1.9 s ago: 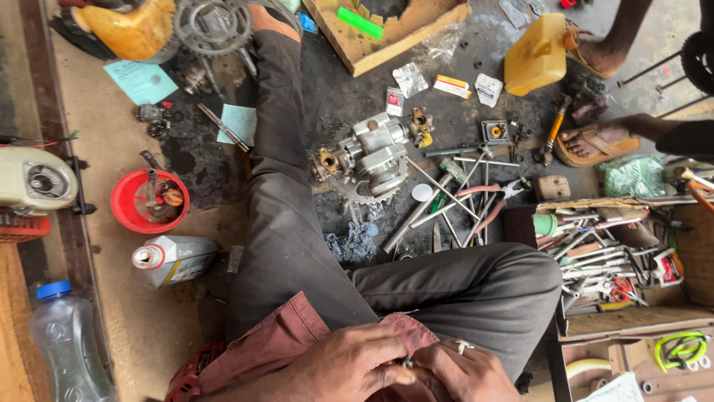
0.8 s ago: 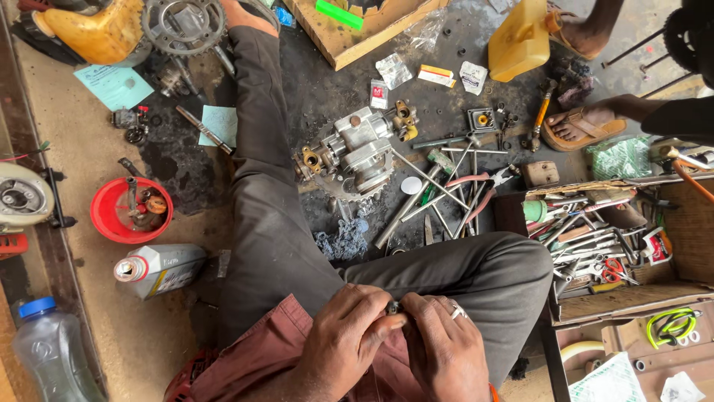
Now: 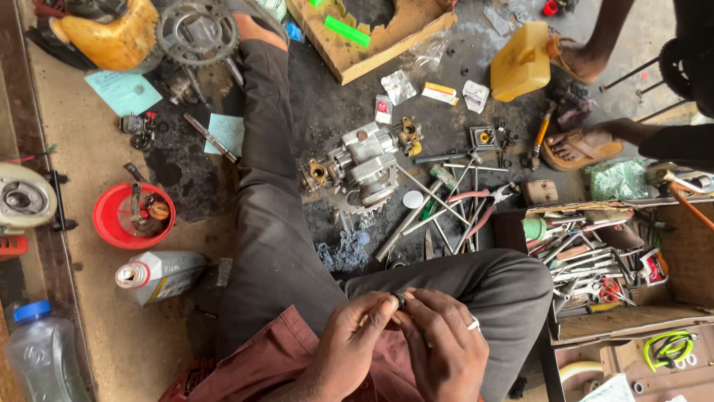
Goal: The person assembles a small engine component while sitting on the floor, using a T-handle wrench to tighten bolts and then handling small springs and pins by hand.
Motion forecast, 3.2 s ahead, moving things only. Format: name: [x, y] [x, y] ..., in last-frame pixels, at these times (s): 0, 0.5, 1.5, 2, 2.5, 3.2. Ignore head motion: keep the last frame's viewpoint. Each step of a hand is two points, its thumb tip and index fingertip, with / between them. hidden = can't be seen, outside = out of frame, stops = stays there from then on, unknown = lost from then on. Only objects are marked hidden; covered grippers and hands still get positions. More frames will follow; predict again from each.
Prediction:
small dark round valve assembly: [400, 300] [394, 299] [312, 169] [321, 169] [322, 167] hidden
left hand: [389, 302]/[406, 310] [384, 297]/[387, 287] [305, 173]/[298, 161] [322, 169]/[322, 160] [317, 173]/[317, 163] [317, 174]/[311, 158]
right hand: [398, 314]/[408, 297] [393, 313]/[403, 286] [321, 176]/[320, 162] [323, 173]/[323, 163] [334, 165]/[334, 162] [346, 160]/[344, 146]

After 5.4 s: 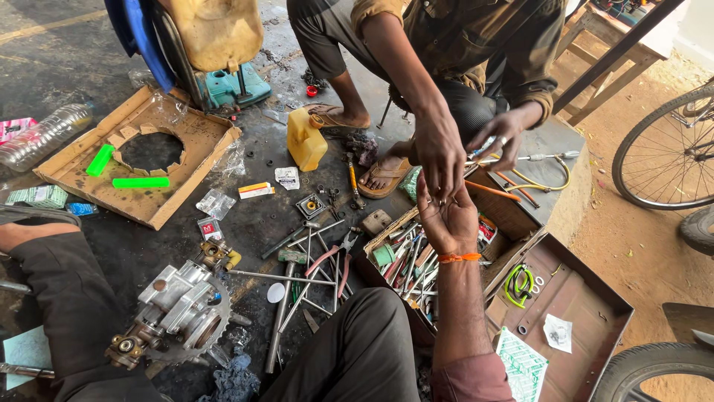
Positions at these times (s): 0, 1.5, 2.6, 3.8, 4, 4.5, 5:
left hand: [143, 377]/[128, 369] [210, 397]/[275, 382] outside/[268, 401] outside outside outside outside
right hand: [462, 180]/[445, 165] outside outside/[290, 393] outside outside outside outside

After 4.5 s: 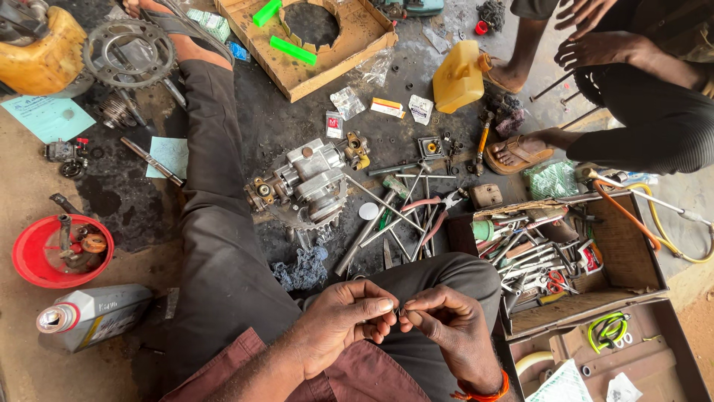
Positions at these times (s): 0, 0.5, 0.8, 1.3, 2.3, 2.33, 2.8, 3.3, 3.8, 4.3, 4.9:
small coil spring: [398, 312] [393, 301] [394, 304] [399, 299] [405, 294] [403, 294] [384, 299] hidden hidden hidden hidden
small silver valve cage: hidden hidden hidden hidden hidden hidden [360, 298] [358, 306] [357, 305] [368, 295] [378, 275]
left hand: [383, 297]/[393, 304] [381, 294]/[389, 296] [379, 296]/[388, 298] [375, 289]/[386, 292] [382, 287]/[391, 290] [382, 287]/[393, 289] [359, 279]/[390, 266] [348, 256]/[397, 264] [324, 241]/[402, 262] [348, 251]/[400, 275] [370, 273]/[391, 266]
right hand: [413, 316]/[412, 307] [404, 315]/[400, 297] [410, 313]/[405, 301] [425, 300]/[420, 292] [430, 300]/[428, 293] [428, 302]/[426, 294] [405, 313]/[401, 294] [379, 327]/[373, 302] [369, 325]/[368, 304] [370, 309]/[375, 288] [386, 305]/[387, 283]

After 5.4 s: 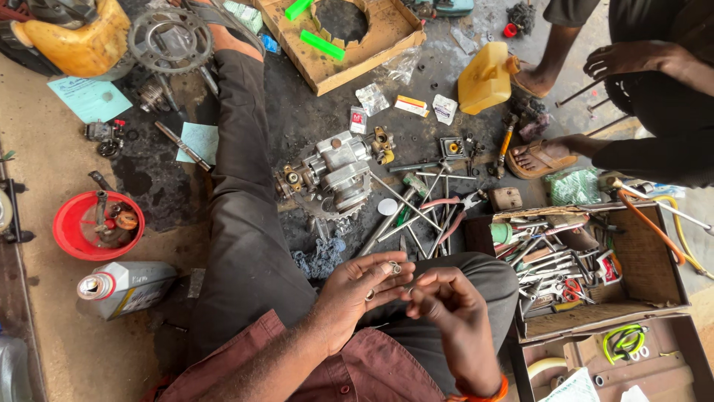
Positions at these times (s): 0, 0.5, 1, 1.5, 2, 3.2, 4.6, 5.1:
small silver valve cage: [394, 268] [397, 276] [401, 279] [387, 271] [380, 264] [380, 282] hidden [393, 283]
left hand: [384, 263]/[404, 259] [391, 273]/[405, 267] [398, 280]/[410, 268] [382, 268]/[400, 264] [373, 258]/[392, 256] [376, 278]/[393, 277] [379, 267]/[396, 276] [376, 282]/[387, 287]
right hand: [420, 295]/[419, 282] [420, 283]/[409, 275] [408, 285]/[412, 276] [396, 296]/[403, 287] [375, 303]/[383, 279] [386, 304]/[382, 283] [390, 318]/[383, 295] [402, 296]/[409, 292]

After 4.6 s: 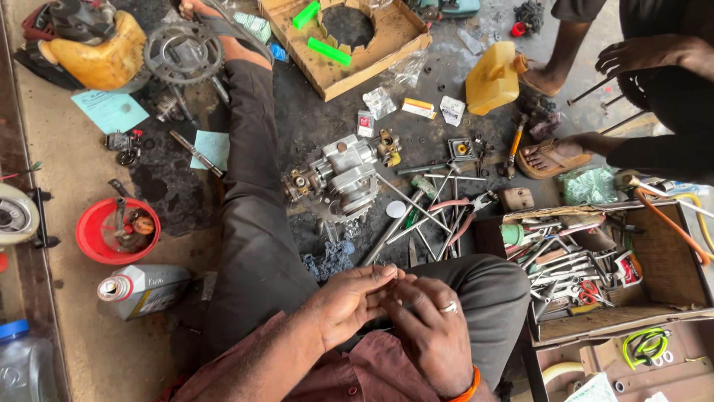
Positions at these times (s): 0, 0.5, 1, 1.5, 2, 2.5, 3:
small silver valve cage: hidden [399, 282] hidden hidden hidden [390, 264] [378, 274]
small black rubber ring: [619, 386] [619, 386] [619, 386] [619, 386] [571, 358] [506, 319] [414, 264]
left hand: [386, 266]/[404, 275] [383, 281]/[394, 286] [385, 254]/[393, 256] [372, 245]/[377, 249] [371, 259]/[376, 265] [386, 264]/[392, 268] [374, 274]/[380, 276]
right hand: [397, 317]/[388, 293] [408, 295]/[415, 290] [416, 308]/[413, 292] [563, 340]/[580, 318] [620, 360]/[629, 363] [485, 258]/[463, 240] [424, 279]/[411, 253]

